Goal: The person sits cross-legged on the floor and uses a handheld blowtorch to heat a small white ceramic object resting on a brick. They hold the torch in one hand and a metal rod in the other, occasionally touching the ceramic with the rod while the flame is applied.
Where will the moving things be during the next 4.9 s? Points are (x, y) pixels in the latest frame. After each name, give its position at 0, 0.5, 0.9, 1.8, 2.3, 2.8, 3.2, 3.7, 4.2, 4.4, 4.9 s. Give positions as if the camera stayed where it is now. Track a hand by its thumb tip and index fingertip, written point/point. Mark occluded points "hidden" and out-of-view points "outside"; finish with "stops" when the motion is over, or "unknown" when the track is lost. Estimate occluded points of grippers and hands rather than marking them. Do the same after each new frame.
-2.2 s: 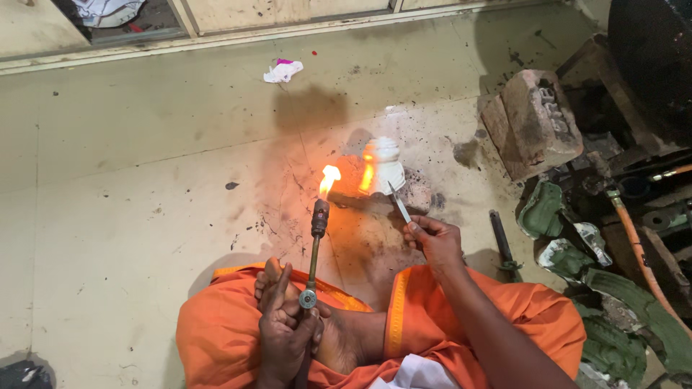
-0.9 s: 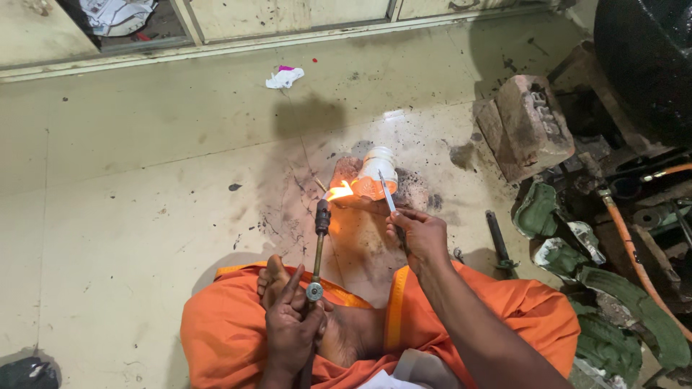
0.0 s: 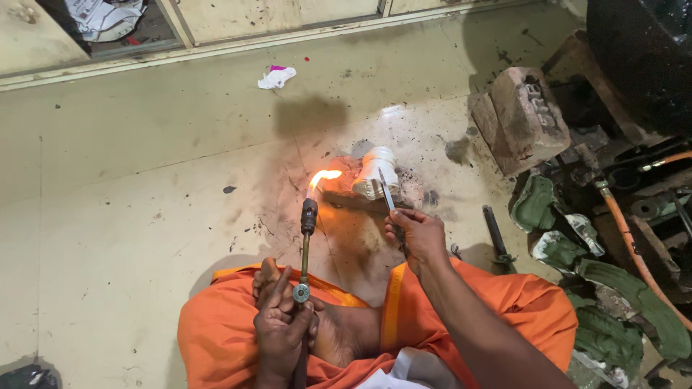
brass gas blowtorch: (304, 274) (304, 275) (305, 276) (310, 271) (313, 267) (315, 262) (313, 264) (309, 268) stops
long metal tweezers: (389, 200) (391, 200) (393, 219) (398, 211) (391, 202) (406, 179) (394, 206) (391, 217) stops
white bell-shaped ceramic piece: (376, 173) (376, 172) (376, 174) (378, 172) (374, 170) (399, 139) (392, 161) (389, 169) (387, 176) stops
left hand: (308, 305)/(288, 268) (310, 306)/(290, 269) (310, 306)/(291, 270) (316, 301)/(296, 264) (319, 296)/(298, 260) (321, 292)/(300, 254) (318, 292)/(297, 256) (313, 300)/(292, 260) stops
right hand: (394, 212)/(392, 212) (395, 213)/(394, 214) (400, 234)/(397, 236) (403, 219)/(400, 219) (396, 215)/(394, 209) (409, 196)/(408, 189) (398, 218)/(397, 213) (394, 227)/(393, 223) (390, 232)/(390, 228) stops

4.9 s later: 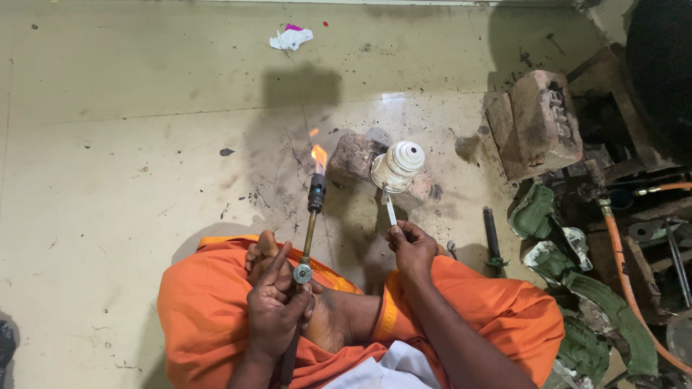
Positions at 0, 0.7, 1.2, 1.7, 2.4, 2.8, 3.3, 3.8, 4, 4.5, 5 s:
brass gas blowtorch: (306, 256) (308, 257) (318, 262) (348, 246) (342, 246) (343, 245) (345, 245) (345, 245) (338, 241) (288, 238) (287, 231)
long metal tweezers: (391, 213) (389, 208) (395, 212) (403, 213) (430, 202) (448, 203) (450, 208) (447, 202) (449, 191) (424, 167) (429, 177)
white bell-shaped ceramic piece: (398, 168) (393, 164) (396, 165) (406, 168) (430, 163) (437, 169) (438, 170) (439, 170) (435, 167) (402, 158) (391, 154)
left hand: (308, 290)/(289, 244) (310, 287)/(291, 244) (320, 294)/(302, 248) (347, 277)/(331, 231) (344, 275)/(325, 232) (344, 276)/(326, 232) (345, 275)/(327, 233) (345, 277)/(327, 233) (339, 273)/(321, 231) (293, 272)/(273, 235) (292, 264)/(270, 226)
right hand: (395, 227)/(394, 224) (396, 218)/(400, 213) (402, 223)/(408, 218) (411, 224)/(414, 220) (431, 217)/(431, 214) (451, 217)/(450, 215) (455, 223)/(454, 222) (448, 214)/(447, 213) (452, 208)/(451, 206) (447, 176)/(441, 170) (465, 186)/(447, 174)

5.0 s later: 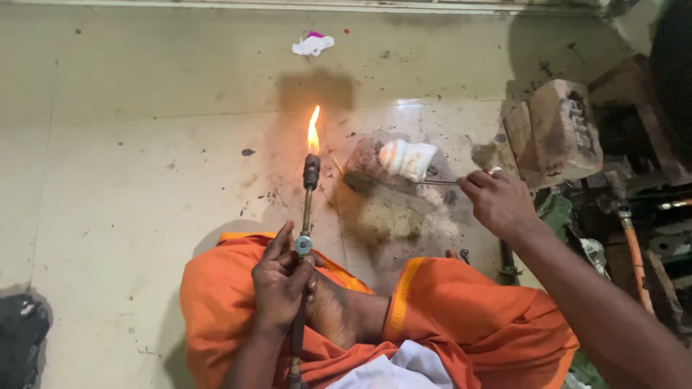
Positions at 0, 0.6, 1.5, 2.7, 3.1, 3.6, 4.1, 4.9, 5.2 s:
brass gas blowtorch: (306, 228) (302, 228) (346, 225) (331, 213) (344, 205) (355, 192) stops
long metal tweezers: (443, 183) (438, 192) (442, 185) (435, 160) (452, 179) (464, 174) (464, 171) (451, 141) (437, 166)
white bell-shaped ceramic piece: (408, 159) (401, 162) (396, 159) (394, 145) (421, 150) (436, 144) (437, 140) (422, 112) (414, 131)
left hand: (309, 259)/(290, 223) (305, 258)/(286, 220) (346, 257)/(329, 212) (332, 244)/(311, 199) (341, 235)/(324, 192) (353, 218)/(336, 179) (355, 206)/(339, 172) (356, 216)/(338, 177) (356, 214)/(340, 175)
right hand: (479, 193)/(462, 181) (464, 201)/(455, 194) (466, 194)/(459, 189) (452, 168)/(448, 166) (460, 189)/(458, 185) (467, 182)/(466, 179) (468, 176)/(466, 173) (460, 150)/(459, 145) (449, 169)/(450, 165)

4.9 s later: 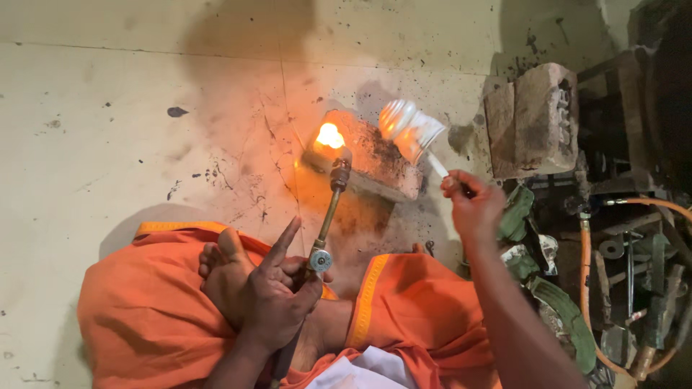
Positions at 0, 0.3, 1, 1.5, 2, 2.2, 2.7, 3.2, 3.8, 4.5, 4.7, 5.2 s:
brass gas blowtorch: (321, 241) (323, 240) (306, 217) (311, 221) (314, 225) (313, 227) (322, 231) (321, 231) (329, 244) (326, 242) (330, 243) (339, 261)
long metal tweezers: (439, 168) (419, 197) (408, 192) (405, 190) (408, 197) (415, 204) (459, 172) (454, 176) (445, 200) (420, 173) (403, 184) (394, 215)
white bell-shaped ceramic piece: (411, 130) (399, 157) (382, 157) (379, 151) (384, 161) (387, 164) (387, 164) (387, 164) (392, 178) (403, 132) (393, 144) (393, 172)
left hand: (318, 280)/(295, 219) (318, 278)/(298, 217) (305, 255)/(281, 194) (308, 258)/(289, 194) (309, 264)/(294, 198) (309, 264)/(294, 197) (318, 270)/(300, 204) (321, 272)/(299, 206) (325, 284)/(312, 215) (323, 278)/(298, 216) (328, 280)/(301, 219) (337, 299)/(313, 237)
right hand: (448, 180)/(447, 173) (433, 205)/(435, 200) (421, 200)/(424, 195) (418, 202)/(420, 194) (419, 209)/(421, 201) (429, 215)/(430, 205) (481, 185)/(485, 176) (478, 183)/(474, 176) (460, 215)/(459, 208) (418, 193)/(419, 188) (398, 200)/(398, 194) (388, 230)/(386, 226)

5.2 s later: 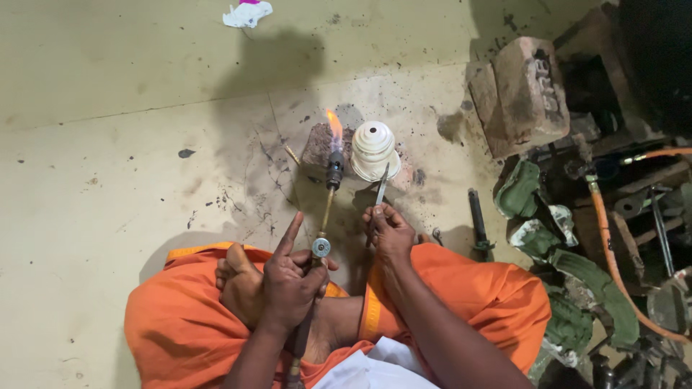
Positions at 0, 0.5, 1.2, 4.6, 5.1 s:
brass gas blowtorch: (323, 231) (327, 238) (330, 246) hidden (321, 267)
long metal tweezers: (381, 191) (380, 200) (375, 208) (502, 281) (471, 258)
white bell-shaped ceramic piece: (374, 152) (375, 160) (377, 165) (403, 171) (403, 171)
left hand: (325, 264)/(298, 214) (329, 271)/(304, 219) (330, 283)/(308, 226) unknown
right hand: (378, 205)/(376, 203) (372, 214)/(372, 213) (360, 223)/(369, 216) (504, 296)/(502, 281) (473, 275)/(474, 254)

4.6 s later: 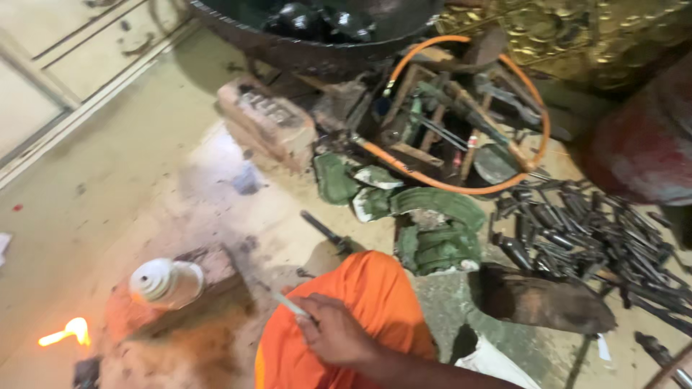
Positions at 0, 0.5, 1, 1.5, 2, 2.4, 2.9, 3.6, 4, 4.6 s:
brass gas blowtorch: hidden outside outside outside outside outside outside outside outside (116, 382)
long metal tweezers: (290, 305) (248, 312) (190, 286) (205, 264) (220, 262) (234, 268) (205, 311) (207, 326) (193, 272) (188, 281)
right hand: (300, 317)/(293, 303) (260, 326)/(250, 305) (218, 286)/(200, 284) (237, 261)/(219, 260) (235, 262)/(222, 257) (254, 281)/(249, 271) (223, 325)/(219, 308) (216, 337)/(213, 318) (208, 272)/(196, 262) (205, 288)/(200, 274)

